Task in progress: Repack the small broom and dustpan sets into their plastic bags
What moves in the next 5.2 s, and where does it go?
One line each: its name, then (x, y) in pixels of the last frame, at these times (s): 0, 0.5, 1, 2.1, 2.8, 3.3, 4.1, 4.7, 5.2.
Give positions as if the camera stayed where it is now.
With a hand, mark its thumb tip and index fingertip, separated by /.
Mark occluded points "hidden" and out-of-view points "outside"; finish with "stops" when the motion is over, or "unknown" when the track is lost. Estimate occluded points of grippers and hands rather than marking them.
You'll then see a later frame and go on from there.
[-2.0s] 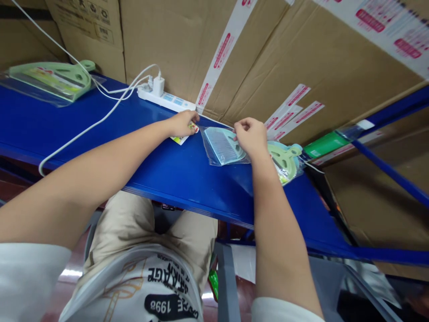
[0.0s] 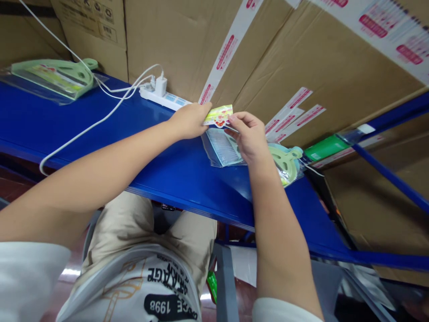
yellow-green paper label card: (217, 115) (223, 113) (232, 116) (197, 128) (201, 140) (194, 145) (190, 144) (201, 147) (201, 145)
left hand: (205, 130)/(210, 117) (201, 123)/(204, 117) (202, 100)/(198, 105) (204, 127)/(209, 124) (206, 144)/(209, 123) (200, 144)/(207, 141) (198, 139)/(201, 137) (207, 142)/(212, 135) (208, 142)/(205, 126)
right hand: (221, 115)/(226, 122) (235, 111)/(238, 119) (241, 112)/(245, 120) (216, 145)/(223, 140) (220, 145)/(222, 141) (214, 144)/(218, 137) (209, 145)/(211, 139) (208, 142)/(212, 137) (208, 142)/(214, 136)

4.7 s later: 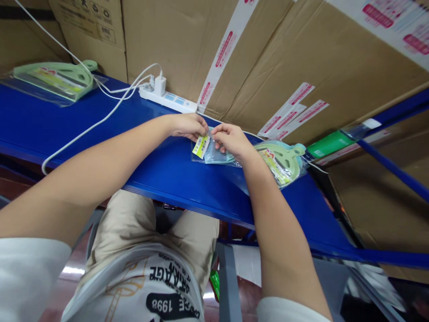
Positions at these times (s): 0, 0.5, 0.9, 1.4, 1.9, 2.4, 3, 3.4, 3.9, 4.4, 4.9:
yellow-green paper label card: (201, 146) (201, 144) (204, 143) (206, 140) (211, 142) (213, 141) (212, 141) (212, 142) (213, 143) stops
left hand: (206, 141)/(212, 133) (208, 141)/(205, 124) (210, 143)/(205, 125) (208, 140)/(205, 125) (206, 144)/(205, 130) (207, 139)/(209, 128) (210, 144)/(207, 130) (208, 145)/(205, 128) (207, 146)/(212, 128) (209, 146)/(215, 131) (194, 146)/(205, 134)
right hand: (207, 140)/(211, 135) (208, 141)/(213, 134) (210, 140)/(215, 133) (209, 140)/(213, 133) (236, 130)/(234, 129) (238, 138)/(237, 143) (233, 140)/(232, 147) (233, 140)/(232, 147) (232, 140)/(231, 147) (232, 140)/(231, 147) (235, 140)/(235, 147)

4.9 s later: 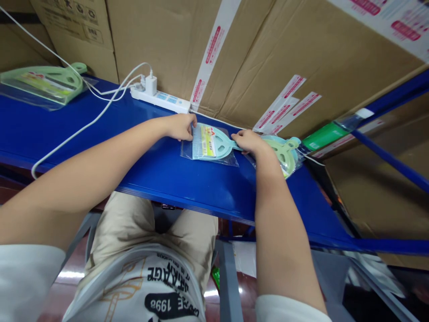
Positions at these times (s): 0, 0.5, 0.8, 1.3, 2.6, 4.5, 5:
left hand: (189, 145)/(198, 132) (190, 143)/(196, 132) (189, 142)/(195, 133) (191, 135)/(194, 130) (198, 141)/(202, 132) unknown
right hand: (230, 137)/(230, 144) (239, 152)/(237, 144) (241, 151)/(239, 145) (241, 150)/(237, 146) (240, 150)/(236, 146) (242, 148)/(234, 144) (240, 147)/(232, 144)

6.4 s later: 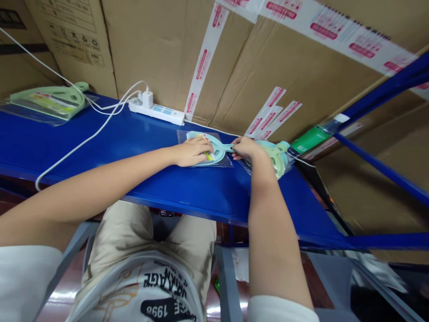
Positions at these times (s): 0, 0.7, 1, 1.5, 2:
left hand: (206, 157)/(213, 157) (203, 148)/(209, 146) (189, 145)/(195, 144) (191, 147)/(196, 146) (188, 144)/(193, 143)

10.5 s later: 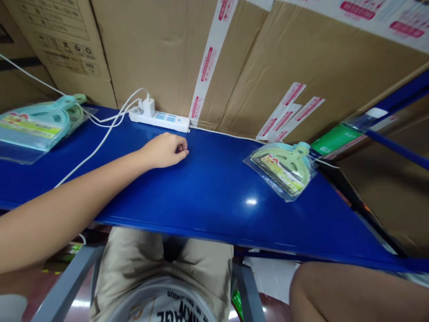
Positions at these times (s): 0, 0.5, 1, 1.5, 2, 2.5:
light green dustpan set in clear bag: (284, 169) (284, 169) (248, 171) (206, 173) stops
left hand: (184, 153)/(183, 154) (184, 153)/(185, 153) (185, 155)/(186, 156) (194, 159)/(194, 151) (191, 160)/(194, 155) (190, 158)/(194, 156)

